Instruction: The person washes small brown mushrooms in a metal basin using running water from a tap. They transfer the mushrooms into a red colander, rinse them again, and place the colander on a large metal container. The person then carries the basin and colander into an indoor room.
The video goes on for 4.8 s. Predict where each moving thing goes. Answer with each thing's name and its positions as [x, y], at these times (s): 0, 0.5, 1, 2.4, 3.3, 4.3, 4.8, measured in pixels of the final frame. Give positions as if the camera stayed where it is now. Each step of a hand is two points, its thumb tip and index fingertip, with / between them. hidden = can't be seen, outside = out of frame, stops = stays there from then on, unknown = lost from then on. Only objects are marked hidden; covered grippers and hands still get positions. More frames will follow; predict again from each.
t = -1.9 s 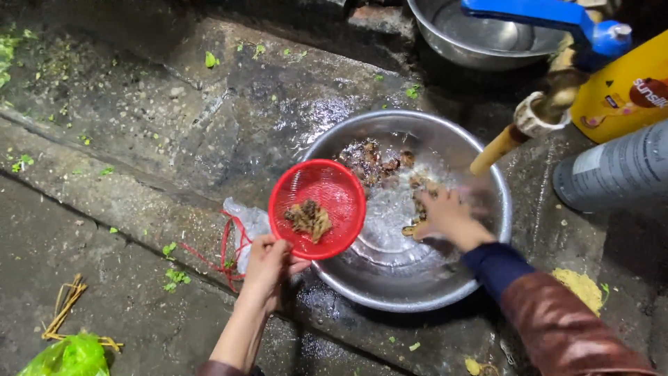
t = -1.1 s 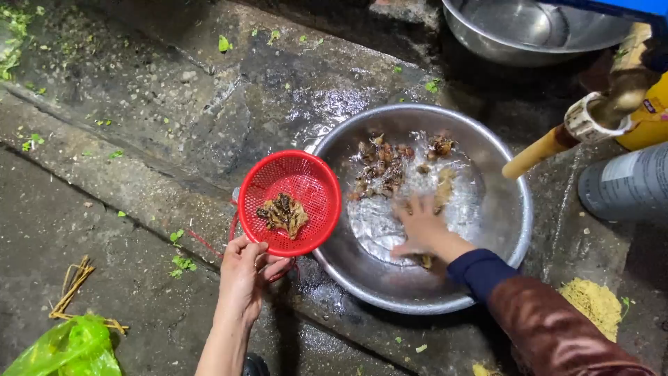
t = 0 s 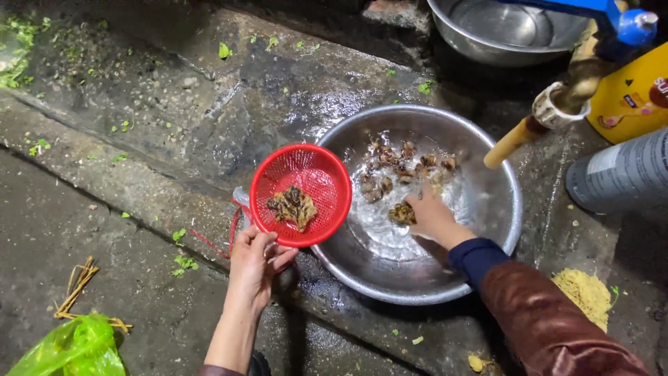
red plastic colander: [301, 195] [330, 194] [324, 199] [348, 203] [208, 225] [193, 230] [218, 229]
bunch of small brown mushrooms: [405, 183] [405, 170] [315, 208] [312, 214] [203, 235] [188, 241] [214, 232]
left hand: [275, 232]/[266, 227] [308, 223]/[297, 217] [302, 238]/[300, 233] [313, 242]/[306, 241] [203, 269]/[197, 271] [190, 270]/[184, 274] [206, 268]/[199, 269]
right hand: [411, 230]/[403, 202] [387, 199]/[394, 161] [404, 157]/[414, 142] [302, 216]/[294, 181] [333, 221]/[335, 214] [384, 210]/[383, 196] [399, 228]/[385, 213]

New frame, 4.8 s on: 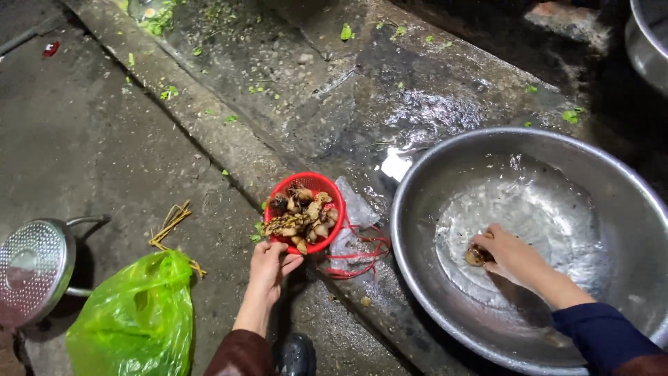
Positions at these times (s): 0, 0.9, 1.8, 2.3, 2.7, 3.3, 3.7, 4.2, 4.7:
red plastic colander: [305, 213] [298, 219] [279, 206] stops
large metal basin: [532, 249] [532, 249] [524, 257] [518, 183] [498, 187] [510, 183] [494, 182] [546, 232] [490, 237]
bunch of small brown mushrooms: [301, 215] [291, 222] [278, 206] stops
left hand: [284, 246]/[277, 245] [271, 242]/[263, 237] [443, 320]/[428, 312] [444, 221]/[413, 188] [418, 198]/[414, 148] [439, 203]/[414, 159] [457, 174]/[420, 128] [412, 255]/[396, 245] [373, 234]/[360, 236]
right hand: [486, 266]/[473, 244] [305, 228]/[302, 191] [504, 333]/[495, 326] [504, 289]/[503, 274] [506, 270]/[512, 263] [497, 266]/[501, 247] [548, 258]/[585, 237] outside [651, 260]/outside

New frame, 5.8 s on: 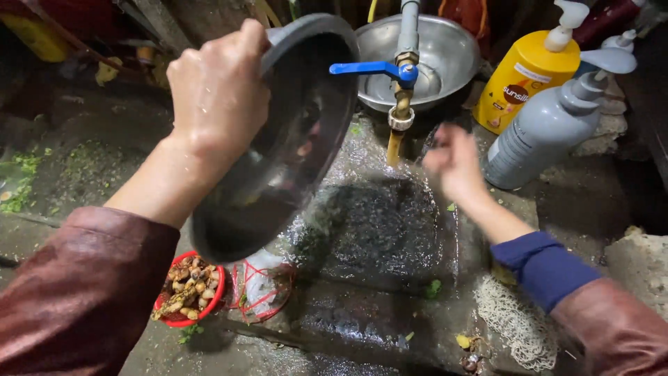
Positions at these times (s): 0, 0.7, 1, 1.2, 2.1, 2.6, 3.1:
large metal basin: [276, 141] [352, 224] [353, 231] [355, 229] [331, 221] [385, 183] [314, 192]
blue tap handle: [373, 69] [394, 84] stops
left hand: [249, 81]/[252, 55] [282, 220]/[265, 212] [291, 234]/[265, 230] [293, 227]/[264, 229] [241, 220]/[236, 231] [322, 264]/[312, 260] [297, 130]/[280, 146]
right hand: [430, 157]/[440, 127] [428, 103]/[417, 90] [384, 200]/[379, 182] [418, 233]/[429, 205] [419, 212]/[426, 209] [469, 181]/[483, 157] [419, 204]/[418, 203]

